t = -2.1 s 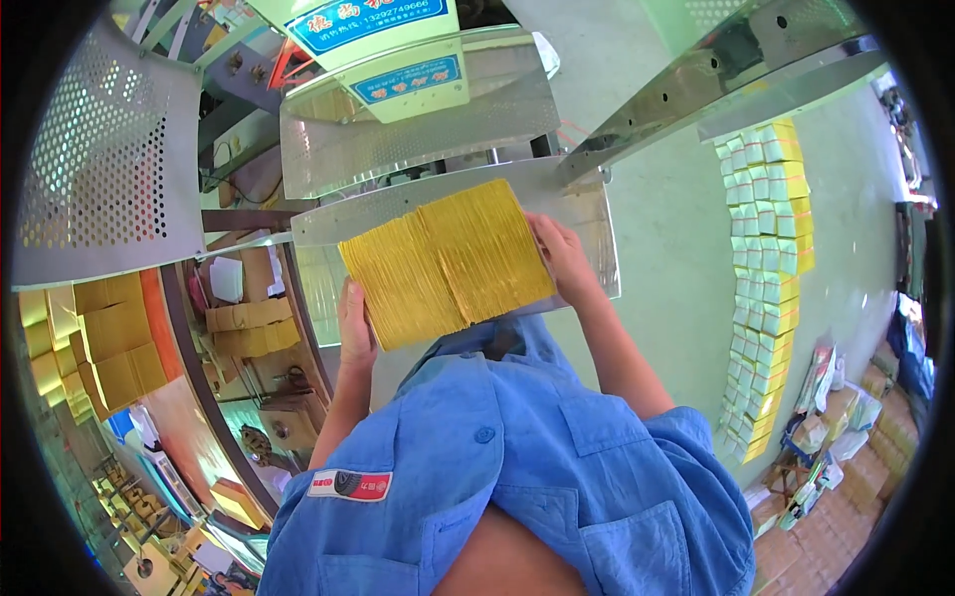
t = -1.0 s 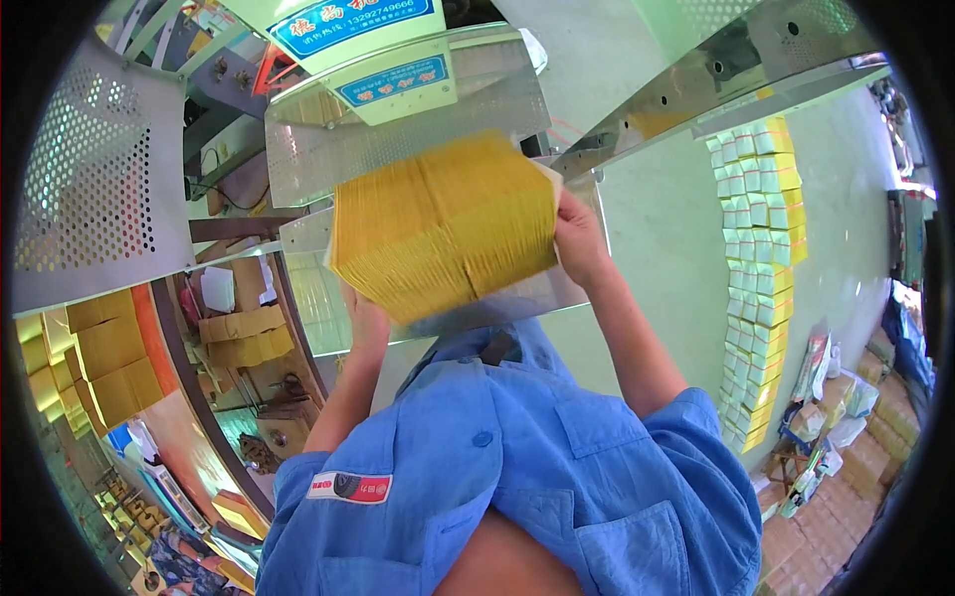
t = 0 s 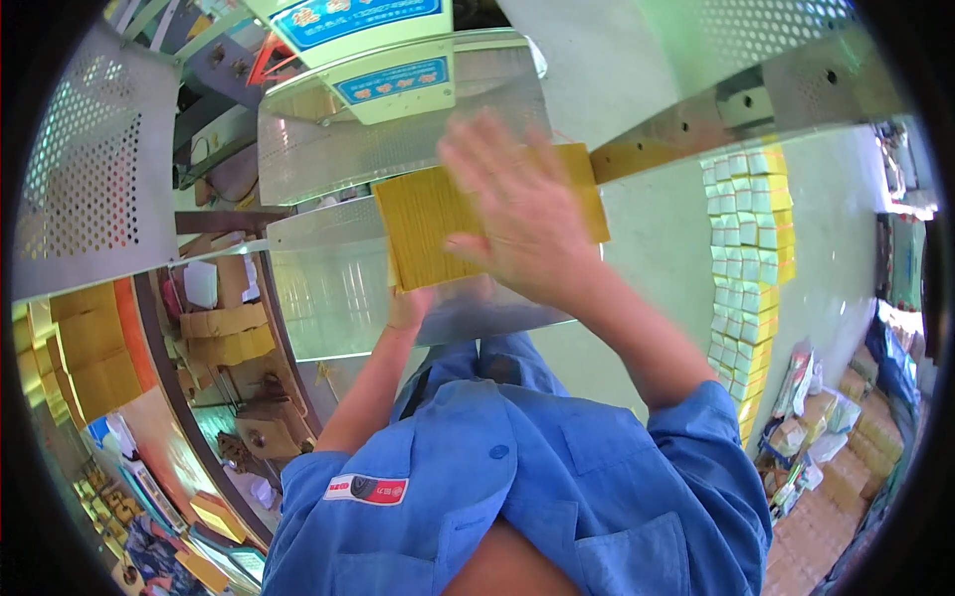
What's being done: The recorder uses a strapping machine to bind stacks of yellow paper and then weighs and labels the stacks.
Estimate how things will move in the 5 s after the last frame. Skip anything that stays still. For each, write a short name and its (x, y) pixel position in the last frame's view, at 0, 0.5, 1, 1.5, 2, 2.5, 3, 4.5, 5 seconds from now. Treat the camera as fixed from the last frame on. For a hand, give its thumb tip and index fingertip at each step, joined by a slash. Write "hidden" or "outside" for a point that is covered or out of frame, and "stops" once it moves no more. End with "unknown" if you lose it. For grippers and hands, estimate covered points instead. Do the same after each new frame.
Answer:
yellow paper stack: (463, 216) (485, 216) (440, 256) (440, 249) (444, 251) (444, 251) (449, 251) (463, 174) (462, 166)
left hand: (406, 252)/(416, 228) (404, 253)/(417, 241) (333, 265)/(362, 253) (329, 260)/(357, 251) (332, 264)/(360, 257) (330, 264)/(352, 254) (342, 263)/(364, 252) (383, 186)/(396, 164) (388, 173)/(396, 152)
right hand: (455, 238)/(458, 141) (575, 247)/(576, 217) (530, 225)/(525, 229) (541, 235)/(523, 228) (555, 226)/(544, 219) (551, 238)/(547, 231) (567, 239)/(562, 221) (556, 149)/(535, 140) (544, 151)/(534, 139)

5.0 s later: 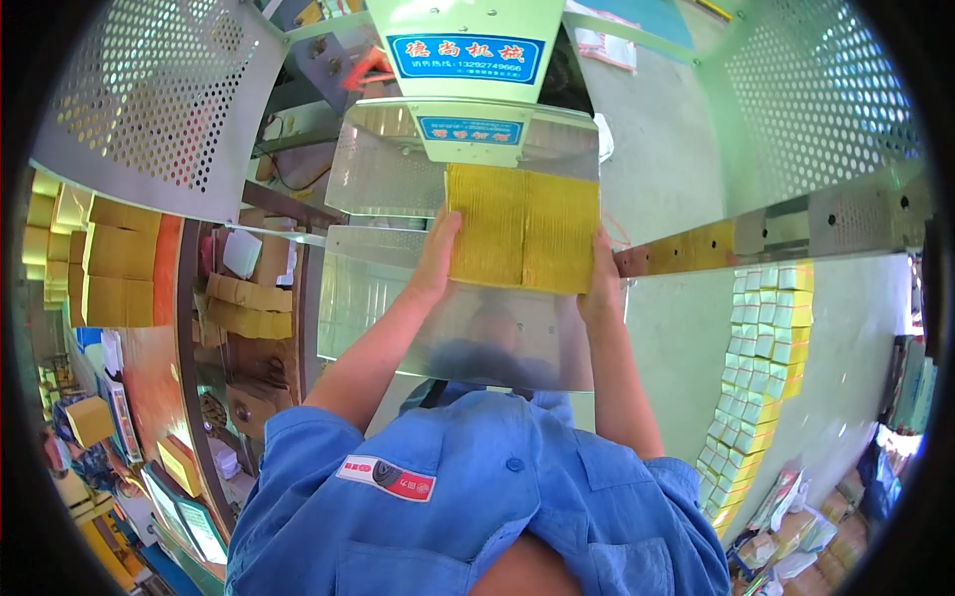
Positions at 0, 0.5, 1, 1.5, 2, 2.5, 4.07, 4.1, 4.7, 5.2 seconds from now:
yellow paper stack: (522, 228) (524, 229) (526, 229) (490, 254) (458, 313) (455, 313) (462, 300) (474, 307) (696, 464) (764, 456)
left hand: (457, 215)/(468, 199) (459, 216)/(473, 204) (467, 211)/(481, 202) (413, 240)/(439, 234) (386, 300)/(397, 298) (392, 299)/(410, 285) (459, 303)/(464, 270) (467, 309)/(474, 276) (672, 450)/(681, 428) (771, 431)/(766, 425)
right hand: (597, 233)/(590, 219) (583, 241)/(578, 216) (578, 239)/(570, 221) (543, 266)/(551, 237) (524, 325)/(535, 339) (539, 318)/(535, 311) (559, 304)/(553, 280) (571, 316)/(565, 291) (715, 496)/(715, 478) (771, 477)/(765, 467)

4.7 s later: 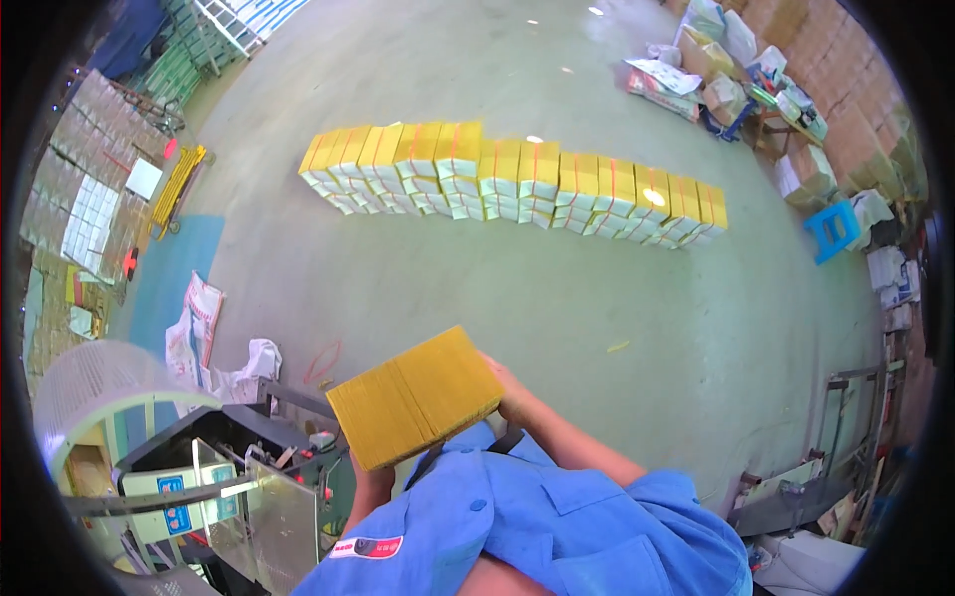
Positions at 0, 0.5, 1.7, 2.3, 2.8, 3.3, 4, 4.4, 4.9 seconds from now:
yellow paper stack: (415, 396) (482, 227) (530, 172) hidden hidden hidden hidden hidden hidden
left hand: (389, 432)/(379, 411) (435, 235)/(439, 235) (503, 192)/(506, 202) (549, 394)/(545, 414) (582, 500)/(582, 499) (607, 542)/(608, 532) outside outside unknown
right hand: (471, 359)/(456, 351) (523, 198)/(513, 207) (517, 147)/(522, 154) (537, 183)/(536, 182) (411, 342)/(408, 340) (387, 520)/(391, 516) outside outside unknown

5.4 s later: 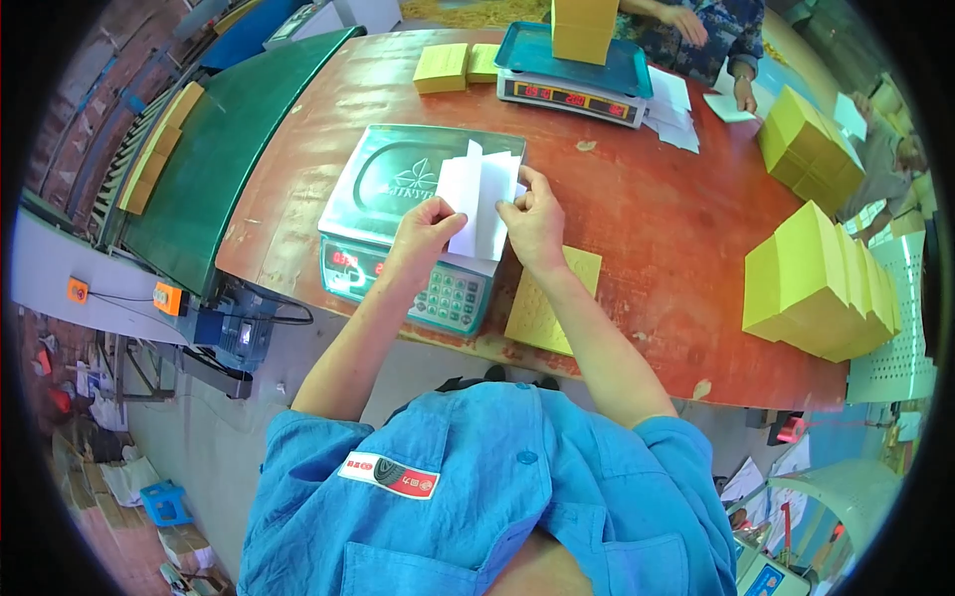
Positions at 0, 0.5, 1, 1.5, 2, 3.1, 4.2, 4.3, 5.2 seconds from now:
yellow paper stack: (788, 279) (788, 279) (788, 279) (788, 279) (788, 279) (788, 279) (788, 279) (785, 279) (753, 294)
white paper sheet: (460, 197) (454, 201) (455, 197) (450, 200) (451, 202) (541, 306) (807, 237) (806, 237) (784, 270)
white paper sheet: (497, 201) (490, 199) (492, 198) (488, 195) (487, 197) (691, 308) (708, 340) (708, 341) (731, 372)
left hand: (465, 218)/(457, 224) (455, 221)/(449, 223) (457, 224)/(456, 215) (455, 230)/(455, 187) (454, 230)/(451, 187) (575, 262)/(580, 260) (807, 240)/(799, 195) (806, 237)/(798, 195) (812, 250)/(795, 235)
right hand: (502, 205)/(519, 172) (497, 198)/(504, 186) (501, 189)/(510, 192) (490, 181)/(496, 160) (499, 180)/(497, 169) (709, 317)/(718, 306) (727, 347)/(734, 339) (728, 347)/(734, 339) (758, 382)/(756, 372)

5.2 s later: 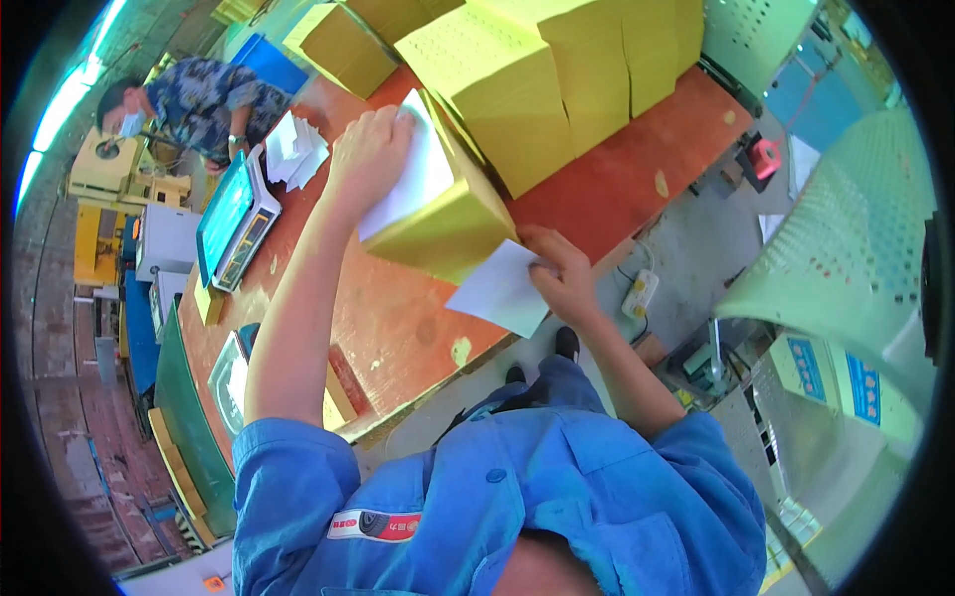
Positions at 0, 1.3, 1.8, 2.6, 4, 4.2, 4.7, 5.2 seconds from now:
yellow paper stack: (440, 209) (710, 500) (695, 477) (707, 494) (752, 491) (748, 486) (759, 500) (761, 487)
white paper sheet: (415, 167) hidden (668, 463) hidden hidden hidden hidden hidden
white paper sheet: (503, 289) (727, 559) (720, 523) hidden hidden hidden hidden hidden
left hand: (400, 120)/(391, 125) (729, 494)/(742, 469) (701, 442)/(703, 437) (709, 467)/(710, 457) (737, 495)/(751, 476) (735, 490)/(756, 476) (739, 492)/(754, 476) (750, 493)/(754, 483)
right hand: (541, 266)/(528, 259) (733, 559)/(737, 542) (719, 530)/(727, 515) (737, 549)/(736, 532) (764, 542)/(769, 539) (765, 569)/(776, 562) (767, 534)/(797, 522) (752, 543)/(760, 535)

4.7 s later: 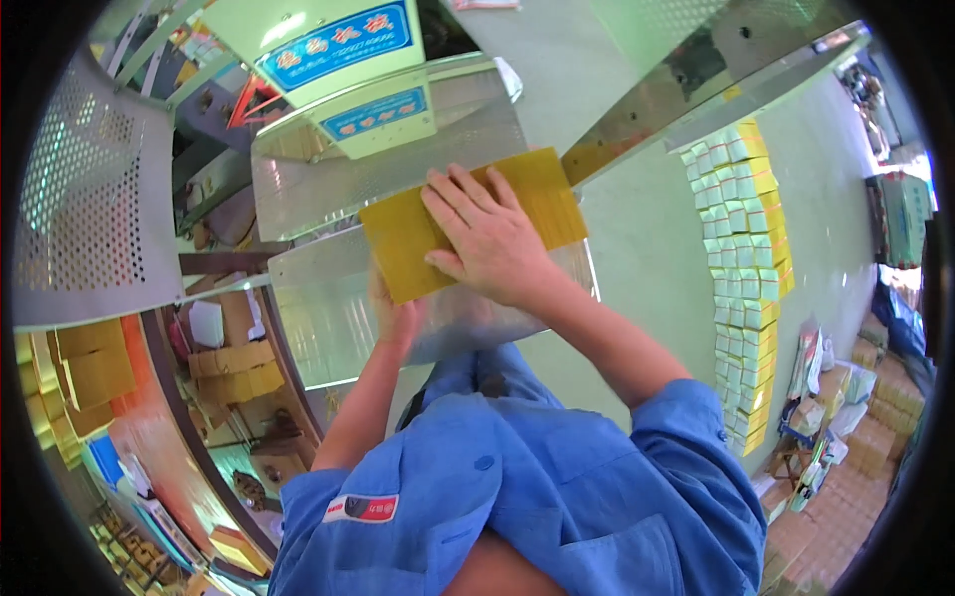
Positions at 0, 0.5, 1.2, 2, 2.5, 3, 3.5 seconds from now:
yellow paper stack: (473, 223) (467, 216) (452, 264) (453, 266) (438, 192) (442, 188) (446, 185)
left hand: (423, 267)/(407, 241) (391, 267)/(396, 250) (350, 278)/(375, 269) (362, 284)/(377, 255) (360, 202)/(363, 176) (373, 199)/(372, 176) (370, 200)/(393, 189)
right hand: (445, 253)/(432, 192) (540, 246)/(543, 226) (540, 232)/(528, 237) (543, 236)/(523, 212) (510, 162)/(498, 145) (512, 157)/(494, 143) (512, 160)/(497, 161)

